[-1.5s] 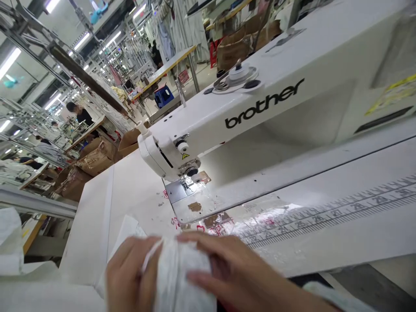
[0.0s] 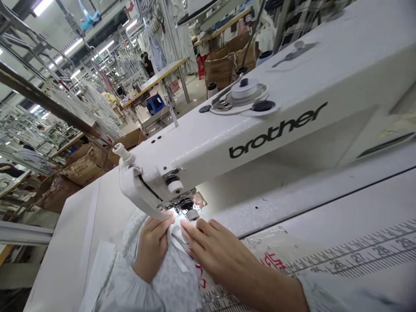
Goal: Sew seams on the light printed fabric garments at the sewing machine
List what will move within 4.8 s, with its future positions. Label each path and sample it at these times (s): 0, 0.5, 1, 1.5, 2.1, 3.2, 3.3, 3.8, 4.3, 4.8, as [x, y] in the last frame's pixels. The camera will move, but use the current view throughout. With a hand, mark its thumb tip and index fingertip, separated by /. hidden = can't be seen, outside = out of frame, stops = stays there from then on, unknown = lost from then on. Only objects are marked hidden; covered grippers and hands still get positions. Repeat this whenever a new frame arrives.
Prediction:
light leopard-print garment: [170, 273] [168, 270] outside [176, 307] [173, 294] [160, 255] [159, 257] [142, 254] [144, 263] [144, 259]
left hand: [163, 225]/[176, 219] [165, 219]/[170, 214] [166, 260]/[164, 249] [172, 248]/[163, 223] [188, 264]/[191, 269] [166, 213]/[168, 221] unknown
right hand: [187, 243]/[183, 232] [188, 241]/[180, 228] outside/[184, 290] [212, 276]/[190, 265] outside [189, 268]/[181, 233] [188, 265]/[180, 232] [193, 266]/[180, 235] [196, 252]/[193, 245] [196, 248]/[194, 243]

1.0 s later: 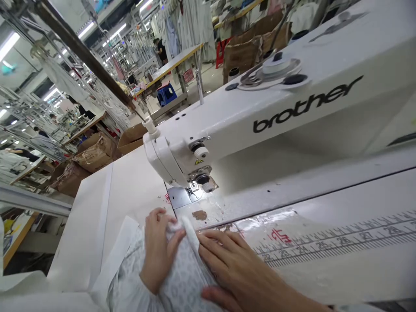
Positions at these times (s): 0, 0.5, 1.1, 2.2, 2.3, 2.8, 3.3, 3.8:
light leopard-print garment: [179, 273] [187, 264] [184, 255] [171, 227] [172, 226] [158, 222] [158, 230] [158, 227]
left hand: [177, 231]/[176, 222] [183, 221]/[176, 200] [198, 234]/[201, 238] [177, 193]/[178, 201] unknown
right hand: [196, 277]/[195, 252] [221, 242]/[201, 233] [230, 278]/[225, 282] [198, 238]/[192, 208] [198, 235]/[192, 207] [204, 233]/[192, 210] [206, 225]/[204, 219] [206, 222]/[205, 217]

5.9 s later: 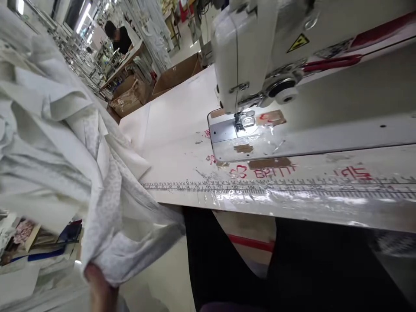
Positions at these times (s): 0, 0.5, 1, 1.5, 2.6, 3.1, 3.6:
light leopard-print garment: hidden [90, 264] [226, 179] [193, 151] [123, 188] stops
curved white fabric panel: hidden hidden hidden hidden [28, 152] [18, 146] [9, 54]

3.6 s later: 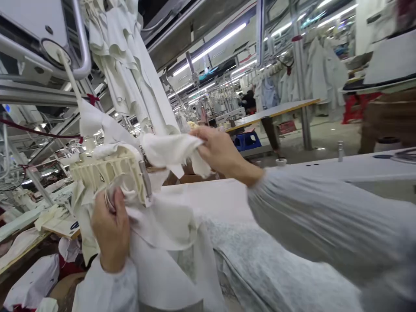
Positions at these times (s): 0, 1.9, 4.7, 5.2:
light leopard-print garment: [266, 269] [347, 275] [252, 246] [244, 255]
curved white fabric panel: [172, 152] hidden [341, 305] [299, 276]
curved white fabric panel: [176, 152] outside stops
left hand: [121, 191]/[118, 197] outside [283, 273]/[304, 265] [257, 238]/[271, 236]

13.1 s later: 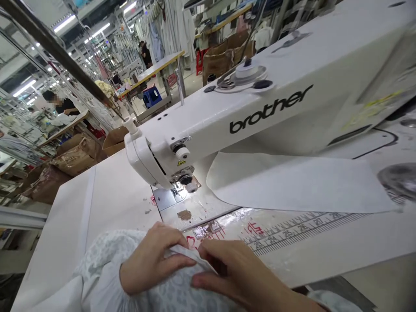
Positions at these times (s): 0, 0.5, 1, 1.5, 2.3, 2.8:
light leopard-print garment: [156, 277] [170, 303] [176, 302] [180, 266] [167, 233] [153, 243]
left hand: [196, 259]/[187, 253] [175, 262]/[174, 265] [179, 258]/[185, 258] [175, 213]/[182, 206] [167, 190]/[162, 196] [185, 228]/[189, 213]
right hand: [194, 279]/[211, 275] [205, 303]/[200, 301] [209, 305]/[190, 285] [205, 233]/[188, 225] [197, 222]/[180, 203] [208, 248]/[195, 233]

